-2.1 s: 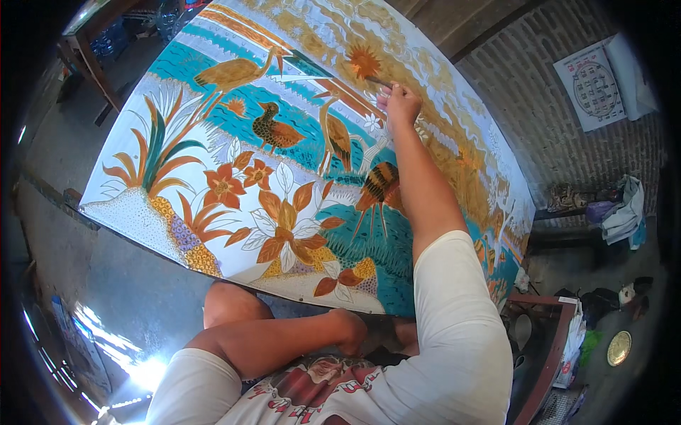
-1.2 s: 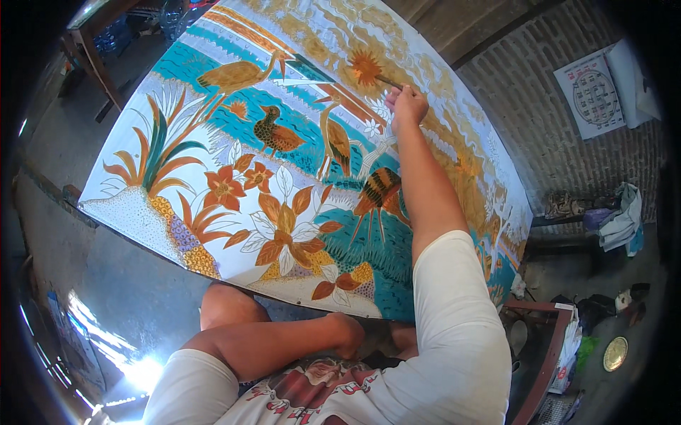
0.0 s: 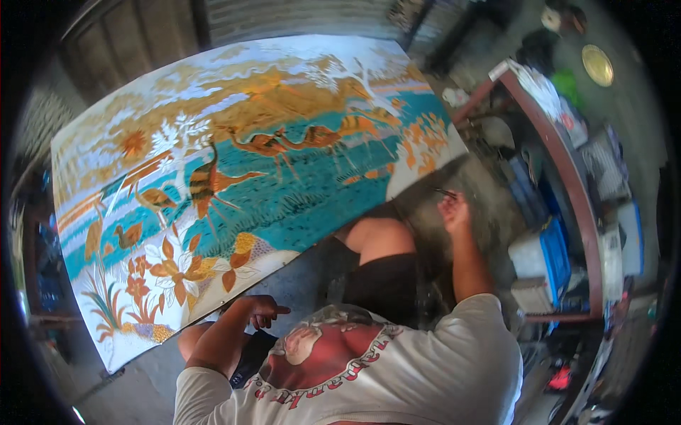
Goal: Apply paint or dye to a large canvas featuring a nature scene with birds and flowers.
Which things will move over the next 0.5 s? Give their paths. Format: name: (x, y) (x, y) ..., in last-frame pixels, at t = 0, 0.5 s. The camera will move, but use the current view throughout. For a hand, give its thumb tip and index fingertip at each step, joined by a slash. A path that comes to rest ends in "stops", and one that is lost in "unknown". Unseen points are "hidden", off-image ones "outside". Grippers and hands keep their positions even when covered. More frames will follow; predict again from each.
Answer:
left hand: (290, 313)/(272, 323) (263, 324)/(251, 320)
right hand: (458, 194)/(451, 194) (473, 293)/(474, 292)

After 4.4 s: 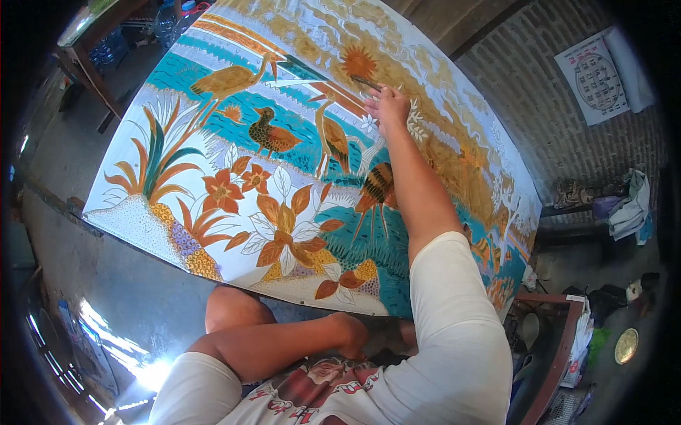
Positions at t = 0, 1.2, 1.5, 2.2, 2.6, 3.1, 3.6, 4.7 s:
dark-handled paintbrush: (369, 84) (373, 66) (373, 64) (385, 201) (475, 280) (464, 343) stops
left hand: (363, 361)/(347, 348) (362, 357)/(345, 347) (364, 357)/(349, 347) (354, 360)/(333, 348) (340, 345)/(313, 331) (323, 325)/(302, 308) (323, 321)/(309, 295) (322, 310)/(307, 293)
right hand: (389, 88)/(382, 85) (386, 73)/(382, 68) (383, 67)/(378, 65) (412, 207)/(402, 203) (488, 294)/(483, 287) (475, 342)/(469, 340) stops

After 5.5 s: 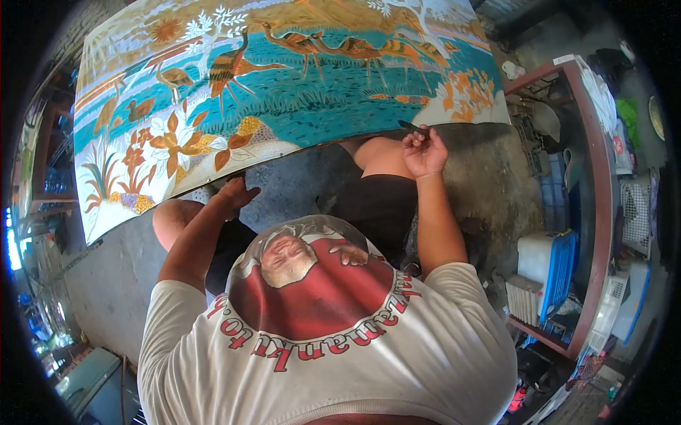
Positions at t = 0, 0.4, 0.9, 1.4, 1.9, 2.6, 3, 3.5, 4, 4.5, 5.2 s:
dark-handled paintbrush: (415, 129) (411, 128) (439, 142) (476, 256) (482, 231) (490, 187) (443, 84) (412, 52) (401, 51) (399, 50) (404, 55)
left hand: (260, 192)/(243, 188) (251, 201)/(240, 187) (253, 205)/(241, 200) (233, 228)/(227, 219) (242, 224)/(236, 217) (320, 203)/(317, 188) (229, 264)/(215, 232) (220, 277)/(209, 255) (209, 280)/(205, 263) (209, 275)/(206, 260) unknown
right hand: (434, 131)/(426, 129) (430, 128)/(421, 127) (457, 146)/(449, 145) (484, 254)/(479, 250) (447, 266)/(453, 259) (496, 202)/(493, 195) (461, 98)/(454, 91) (422, 57)/(419, 55) (410, 57)/(407, 55) stops

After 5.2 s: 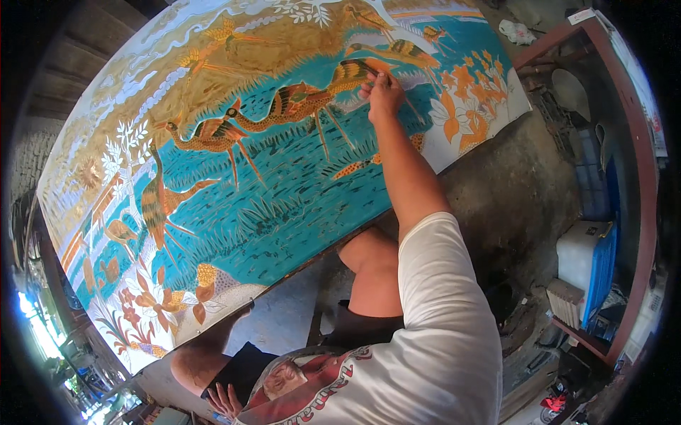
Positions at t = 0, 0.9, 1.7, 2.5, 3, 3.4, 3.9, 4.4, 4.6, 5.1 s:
dark-handled paintbrush: (371, 71) (391, 75) (401, 82) hidden hidden (487, 152) (391, 61) (395, 62) (384, 67) (392, 66)
right hand: (383, 73)/(379, 71) (400, 76)/(394, 75) (421, 93)/(413, 91) (532, 306)/(532, 301) (513, 304)/(510, 300) (512, 175)/(502, 164) (395, 67)/(394, 61) (401, 70)/(400, 63) (399, 74)/(398, 68) (406, 72)/(405, 67)

